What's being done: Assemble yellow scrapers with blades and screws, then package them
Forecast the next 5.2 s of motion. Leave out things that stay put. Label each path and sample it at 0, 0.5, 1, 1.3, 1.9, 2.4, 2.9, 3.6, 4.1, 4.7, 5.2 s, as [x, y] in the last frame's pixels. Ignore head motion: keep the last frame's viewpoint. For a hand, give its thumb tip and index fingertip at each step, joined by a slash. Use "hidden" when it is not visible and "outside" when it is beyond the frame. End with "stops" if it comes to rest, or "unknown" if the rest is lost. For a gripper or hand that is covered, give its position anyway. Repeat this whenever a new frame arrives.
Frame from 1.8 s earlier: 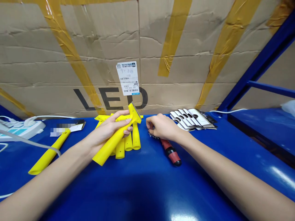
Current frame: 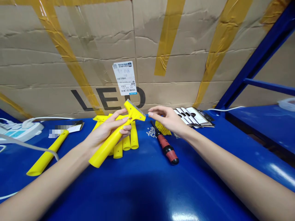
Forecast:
yellow scraper with blade: [115, 136] [115, 138] [116, 137] [116, 137] [117, 138] [118, 140] [123, 144] stops
small silver screw: [141, 118] [137, 119] [137, 119] [136, 119] [137, 120] [139, 122] hidden hidden hidden hidden [146, 125]
small silver screw: hidden hidden hidden hidden hidden [147, 120] [141, 117] [141, 120] [142, 119] [142, 121] [137, 117]
left hand: [127, 120]/[129, 110] [128, 121]/[128, 111] [128, 120]/[127, 111] [128, 120]/[127, 111] [129, 121]/[128, 112] [130, 123]/[130, 113] [138, 128]/[137, 118] [138, 131]/[139, 121] [139, 129]/[139, 119] [139, 131]/[141, 121] [136, 127]/[135, 118]
right hand: [149, 116]/[147, 113] [158, 127]/[145, 127] [152, 125]/[146, 124] [150, 126]/[143, 125] [149, 126]/[146, 123] [150, 120]/[149, 119] [144, 117]/[146, 117] [142, 120]/[146, 113] [141, 120]/[145, 115] [142, 124]/[148, 118] [157, 124]/[167, 124]

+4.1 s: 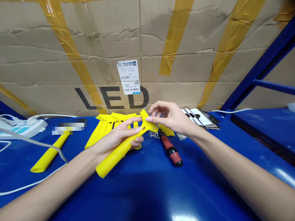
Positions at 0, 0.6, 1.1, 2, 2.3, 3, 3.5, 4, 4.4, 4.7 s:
yellow scraper with blade: [125, 146] [125, 147] [125, 146] [121, 145] [120, 145] [119, 145] [122, 148] [130, 153] stops
red and black screwdriver: [168, 145] [168, 145] [168, 145] [177, 126] [175, 131] [177, 129] [180, 122] [183, 122] [182, 125] [180, 124]
small silver screw: hidden hidden [149, 126] [144, 121] [142, 122] [143, 122] [144, 123] [148, 124] stops
small silver screw: [146, 119] [146, 121] [141, 117] [134, 114] [133, 115] [133, 114] [137, 117] hidden hidden hidden
left hand: [143, 129]/[143, 119] [143, 131]/[145, 121] [140, 127]/[139, 118] [132, 124]/[130, 116] [131, 124]/[130, 116] [132, 125]/[131, 115] [139, 127]/[134, 118] [146, 129]/[138, 120] [147, 129]/[138, 120] [145, 127]/[137, 119]
right hand: [145, 120]/[149, 115] [147, 124]/[152, 118] [161, 125]/[171, 124] [177, 127]/[173, 123] [175, 133]/[172, 129] [176, 132]/[174, 128] [185, 126]/[182, 118] [197, 111]/[195, 118] [196, 113]/[194, 118] [197, 110]/[194, 120]

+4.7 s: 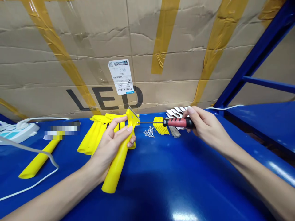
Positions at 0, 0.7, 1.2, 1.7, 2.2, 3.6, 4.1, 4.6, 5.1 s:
yellow scraper with blade: [121, 152] [120, 152] [119, 155] [115, 148] [119, 152] [120, 154] [119, 155] [120, 159] [120, 156]
red and black screwdriver: [171, 122] [166, 123] [167, 122] [163, 122] [167, 123] [169, 124] [175, 120] [174, 122] [170, 121]
small silver screw: [138, 123] [134, 123] [133, 125] [131, 120] [135, 122] [135, 124] hidden hidden hidden
left hand: [136, 127]/[128, 119] [133, 126]/[127, 121] [131, 128]/[127, 122] [128, 124]/[123, 118] [132, 126]/[127, 121] [135, 128]/[128, 123] [134, 129]/[129, 123] stops
right hand: [187, 108]/[185, 118] [181, 114]/[178, 117] [182, 111]/[183, 117] [172, 123]/[173, 116] [181, 111]/[179, 116] [174, 123]/[172, 122] [182, 122]/[180, 117] [180, 124]/[178, 119] [179, 125]/[175, 119]

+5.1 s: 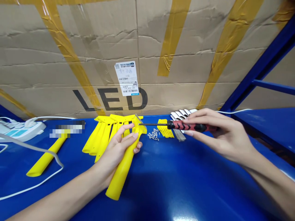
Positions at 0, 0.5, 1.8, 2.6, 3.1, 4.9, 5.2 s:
yellow scraper with blade: [126, 158] [126, 157] [126, 155] [130, 159] [128, 158] [118, 152] [112, 141]
red and black screwdriver: [177, 125] [174, 125] [173, 124] [177, 125] [175, 123] [175, 125] [182, 116]
small silver screw: [139, 124] [138, 122] [136, 122] [141, 125] [139, 123] [134, 117] hidden
left hand: [140, 133]/[135, 125] [139, 131]/[133, 122] [143, 131]/[135, 124] [146, 132]/[137, 126] [144, 131]/[135, 125] [138, 126]/[134, 119] [133, 117]/[126, 106]
right hand: [187, 129]/[183, 123] [190, 114]/[185, 120] [187, 121]/[186, 116] [196, 110]/[191, 120] [190, 118]/[188, 119] [179, 124]/[175, 125] [189, 116]/[184, 116]

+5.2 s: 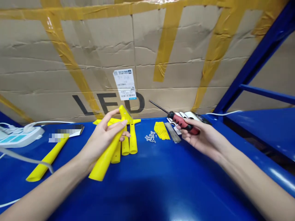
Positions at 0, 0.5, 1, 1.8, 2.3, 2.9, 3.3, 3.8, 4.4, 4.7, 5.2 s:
yellow scraper with blade: [112, 144] [119, 137] [117, 138] [160, 145] [167, 147] [135, 122] [134, 114] [143, 118] [150, 121] [148, 119] [145, 130]
red and black screwdriver: [177, 119] [157, 144] [143, 145] [145, 150] stops
black and white packaging card: [195, 118] [195, 118] [195, 118] [199, 120] [199, 122] [168, 129] [163, 129] [162, 126] [171, 131] [168, 133] [156, 148]
left hand: [131, 122]/[124, 110] [140, 126]/[132, 103] [130, 125]/[136, 120] [173, 127]/[169, 123] [180, 130]/[175, 128] [138, 108]/[132, 108] [135, 106]/[130, 106] [132, 107]/[129, 102] [132, 111]/[131, 107] [129, 108]/[127, 105] [128, 113]/[127, 108]
right hand: [182, 119]/[178, 119] [158, 148]/[155, 144] [141, 149]/[140, 146] [204, 119]/[200, 115] [202, 127]/[194, 115] [170, 127]/[170, 126] [164, 129]/[170, 138] [163, 134]/[164, 119] [164, 135]/[163, 130] [161, 136]/[162, 131] [154, 139]/[154, 140]

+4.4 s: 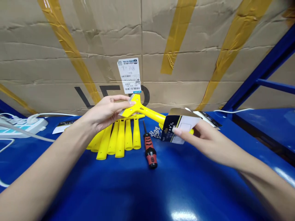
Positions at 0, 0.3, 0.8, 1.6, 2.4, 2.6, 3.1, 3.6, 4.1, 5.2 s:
yellow scraper with blade: [156, 116] [153, 114] [147, 125] [158, 136] [117, 123] [57, 129] [25, 147] [38, 148] [31, 143] [49, 147]
black and white packaging card: [179, 127] [177, 129] [163, 145] [146, 121] [136, 85] [96, 98] [63, 124] [62, 129] [49, 126] [67, 125]
left hand: [137, 104]/[136, 101] [134, 101]/[132, 97] [134, 105]/[133, 101] [141, 110]/[139, 107] [129, 107]/[126, 103] [86, 116]/[81, 107] [53, 134]/[44, 137] [60, 143]/[59, 137] [60, 137]/[58, 128] unknown
right hand: [173, 131]/[171, 126] [170, 132]/[170, 127] [162, 135]/[162, 135] [146, 109]/[149, 112] [142, 79]/[138, 79] [106, 94]/[108, 97] [80, 120]/[80, 119] [82, 128]/[78, 123] [69, 129]/[69, 130] [184, 142]/[182, 146]

